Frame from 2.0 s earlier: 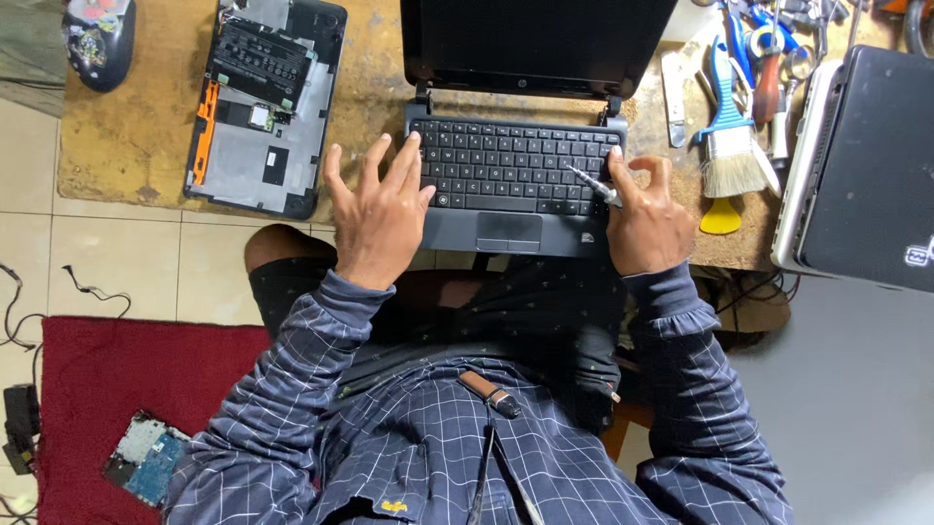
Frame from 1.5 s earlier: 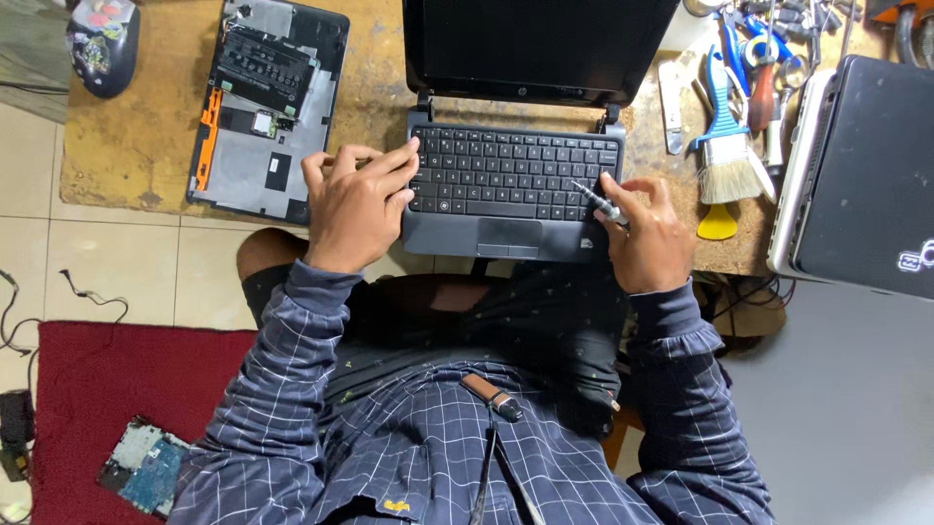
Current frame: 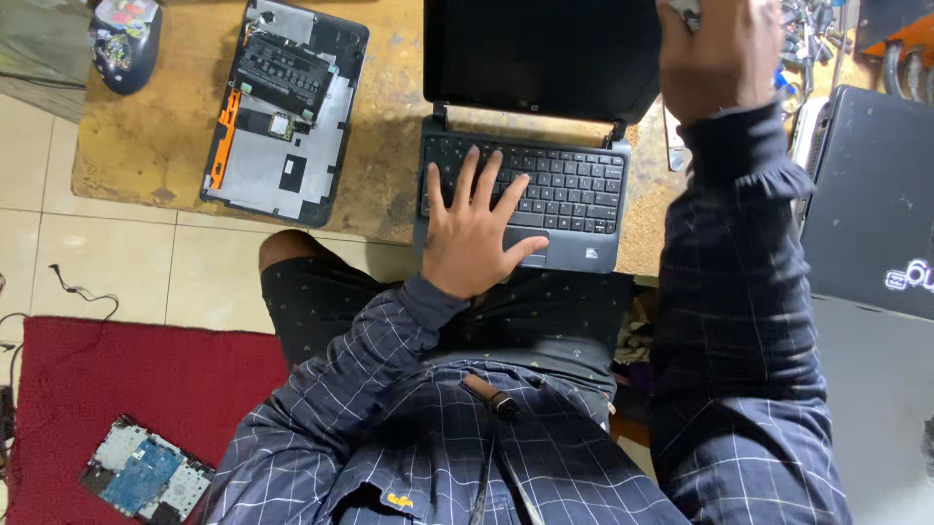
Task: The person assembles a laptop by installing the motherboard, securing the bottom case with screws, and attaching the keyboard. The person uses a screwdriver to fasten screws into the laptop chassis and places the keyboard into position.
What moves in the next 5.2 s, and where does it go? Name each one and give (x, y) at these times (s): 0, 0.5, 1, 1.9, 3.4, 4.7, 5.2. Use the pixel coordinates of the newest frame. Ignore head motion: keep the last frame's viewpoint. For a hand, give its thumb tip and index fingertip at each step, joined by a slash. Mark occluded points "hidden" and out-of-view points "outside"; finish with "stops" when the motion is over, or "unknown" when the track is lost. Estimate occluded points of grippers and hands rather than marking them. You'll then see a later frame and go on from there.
small netbook laptop with white lid: (522, 182) (525, 178) (527, 188) (566, 121) (508, 178) stops
silver and black precision screwdriver: (683, 12) (648, 229) (599, 269) (740, 125) (664, 194) (667, 201) (647, 206)
small wireless card with white label: (280, 125) (280, 125) (280, 125) (280, 125) (280, 125) (384, 132) (494, 152)
left hand: (547, 243)/(524, 177) (534, 231)/(519, 184) (482, 287)/(488, 259) (476, 105)/(462, 77) (391, 119)/(387, 116) (385, 132)/(383, 120) (595, 162)/(593, 158)
right hand: outside (615, 214)/(633, 214) (569, 270)/(586, 268) (683, 122)/(700, 112) (622, 197)/(624, 182) (618, 196)/(632, 179) (627, 168)/(628, 171)

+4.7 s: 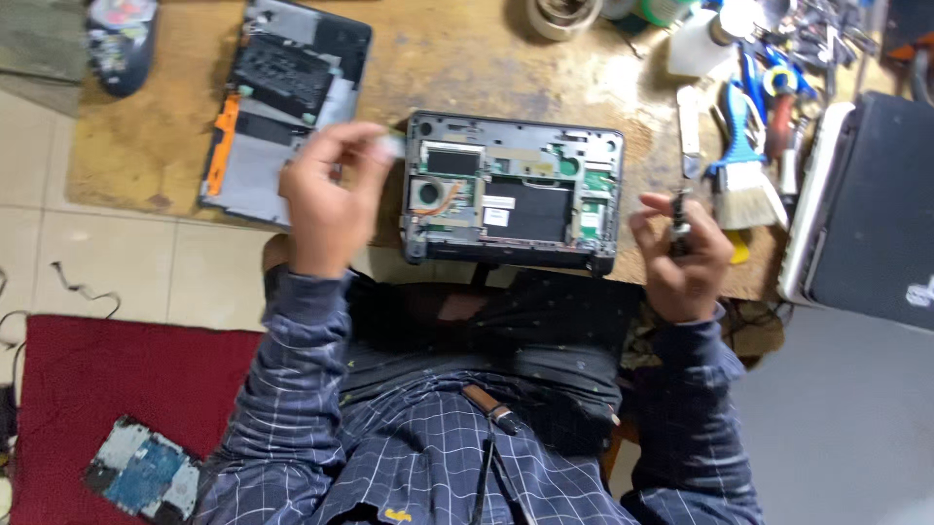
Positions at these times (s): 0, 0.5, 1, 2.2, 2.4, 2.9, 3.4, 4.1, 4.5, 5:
silver and black precision screwdriver: (679, 222) (658, 226) (607, 225) (595, 230) (593, 227) (613, 210) (621, 160) (670, 194) (712, 205) (667, 194)
small wireless card with white label: (390, 146) (505, 166) (598, 183) (599, 185) (597, 186) (595, 184) (593, 175) stops
left hand: (392, 147)/(389, 135) (606, 180)/(604, 175) (588, 214)/(583, 211) (586, 218)/(586, 216) (583, 220)/(583, 216) (586, 215)/(583, 215) (585, 210)/(581, 214) (585, 201)/(603, 160) (349, 164)/(352, 165) (287, 133)/(291, 130)
right hand: (628, 214)/(643, 197) (638, 187)/(639, 190) (613, 191)/(613, 195) (613, 201)/(608, 204) (623, 204)/(609, 204) (599, 205)/(604, 200) (602, 189)/(612, 185) (645, 209)/(658, 182) (686, 233)/(723, 199) (670, 231)/(684, 209)

